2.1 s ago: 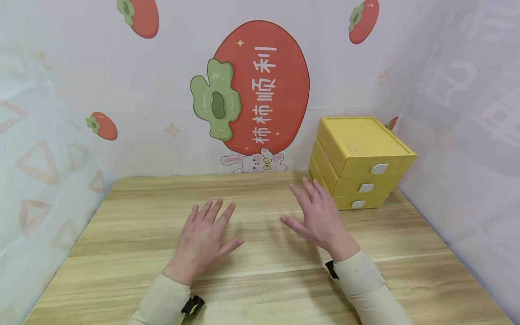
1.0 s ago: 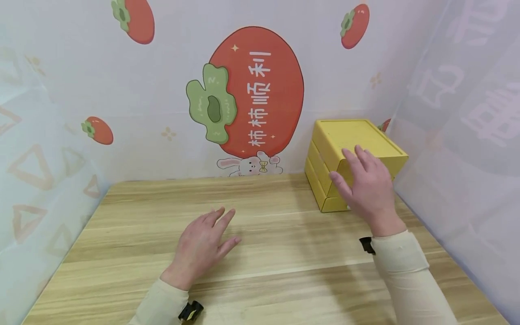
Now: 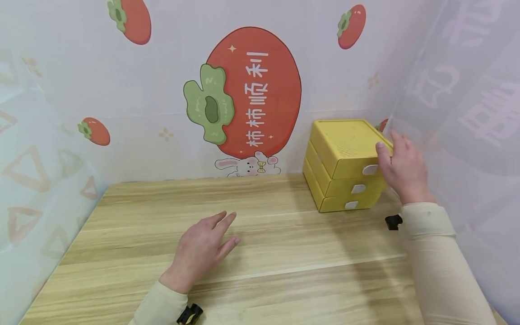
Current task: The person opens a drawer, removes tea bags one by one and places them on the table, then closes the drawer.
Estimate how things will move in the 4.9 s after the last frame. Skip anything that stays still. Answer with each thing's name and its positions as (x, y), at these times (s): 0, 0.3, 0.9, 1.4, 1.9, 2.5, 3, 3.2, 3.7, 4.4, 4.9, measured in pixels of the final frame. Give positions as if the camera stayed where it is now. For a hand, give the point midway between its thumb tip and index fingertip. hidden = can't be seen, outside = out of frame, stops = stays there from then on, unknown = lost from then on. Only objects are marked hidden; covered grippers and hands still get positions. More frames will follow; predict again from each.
yellow three-drawer cabinet: (349, 164) (349, 164) (350, 165) (351, 165) (349, 166) (346, 167) (343, 167) (341, 168) (335, 169) (325, 171) (317, 172)
yellow drawer with white handle: (368, 169) (368, 169) (369, 169) (369, 169) (368, 170) (366, 172) (363, 173) (360, 173) (353, 175) (341, 177) (333, 179)
left hand: (232, 228) (233, 228) (235, 229) (237, 227) (249, 217) (267, 199) (280, 185) (283, 179) (293, 163) (295, 158) (289, 158)
right hand: (386, 136) (391, 136) (389, 148) (389, 148) (388, 146) (377, 147) (376, 147) (373, 148) (366, 150) (355, 150) (349, 151)

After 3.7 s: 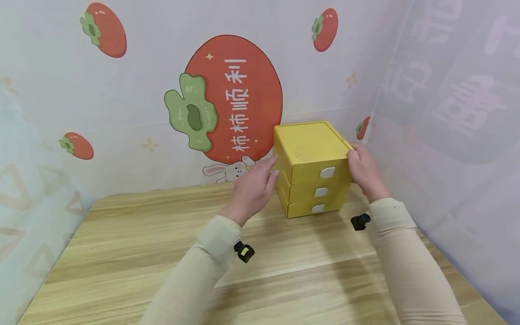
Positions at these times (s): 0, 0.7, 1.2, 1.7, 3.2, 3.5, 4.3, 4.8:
yellow three-drawer cabinet: (313, 168) (302, 171) (294, 172) (285, 175) (255, 177) (249, 177) (239, 177) (239, 177)
yellow drawer with white handle: (325, 172) (311, 175) (304, 177) (294, 180) (261, 182) (254, 183) (247, 183) (247, 183)
left hand: (274, 164) (276, 160) (270, 160) (260, 163) (222, 164) (216, 165) (207, 165) (207, 164)
right hand: (346, 148) (336, 149) (329, 150) (320, 152) (287, 155) (282, 156) (275, 155) (274, 155)

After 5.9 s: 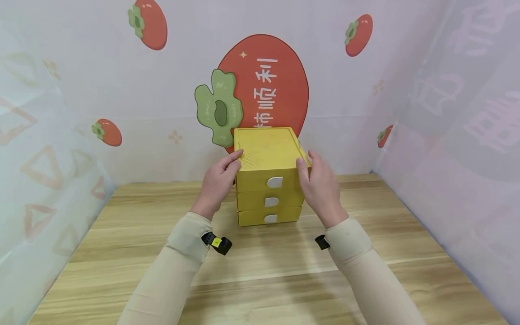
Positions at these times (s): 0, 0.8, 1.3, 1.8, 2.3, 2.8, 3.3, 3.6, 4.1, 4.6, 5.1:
yellow drawer with white handle: (273, 181) (271, 181) (269, 180) (269, 183) (273, 186) (274, 189) (276, 192) (277, 195) (278, 198) stops
right hand: (300, 154) (267, 183) (267, 183) (268, 187) (270, 196) (271, 202) (272, 211) (273, 215) (274, 220) (275, 223) (276, 228)

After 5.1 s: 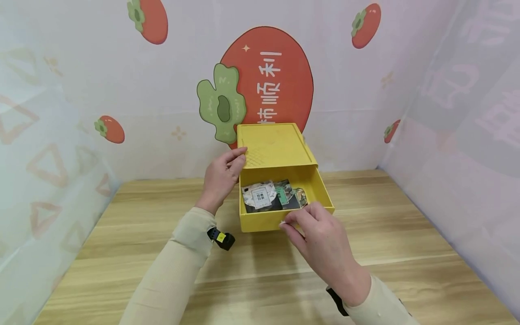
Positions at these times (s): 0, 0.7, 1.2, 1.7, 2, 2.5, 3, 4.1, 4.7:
right hand: (281, 227) (282, 233) (281, 237) (282, 241) (281, 240) (282, 241) (283, 242) (281, 196) (271, 207)

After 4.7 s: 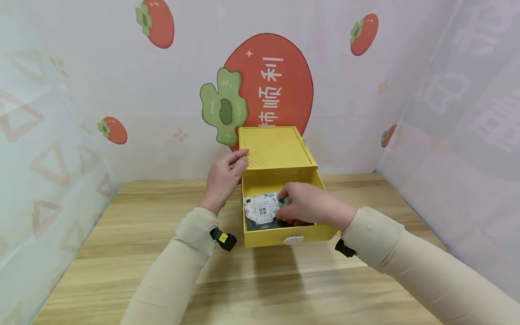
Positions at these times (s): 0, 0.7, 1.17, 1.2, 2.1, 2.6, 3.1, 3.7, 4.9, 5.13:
white and black tea bag: (262, 211) (264, 211) (270, 208) (270, 207) (300, 170) (327, 151) (343, 155) (333, 177) (329, 195) (328, 196)
right hand: (274, 210) (269, 207) (277, 206) (278, 206) (308, 173) (332, 155) (347, 159) (337, 181) (326, 203) (326, 205)

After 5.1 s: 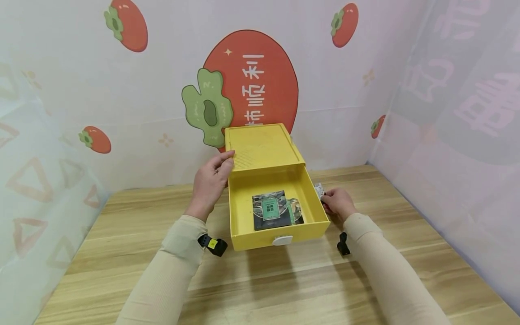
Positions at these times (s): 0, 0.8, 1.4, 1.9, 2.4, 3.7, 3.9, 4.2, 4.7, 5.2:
right hand: (319, 201) (320, 204) (319, 204) (319, 202) (323, 192) (299, 171) (287, 182) (276, 195) (271, 207) (271, 206)

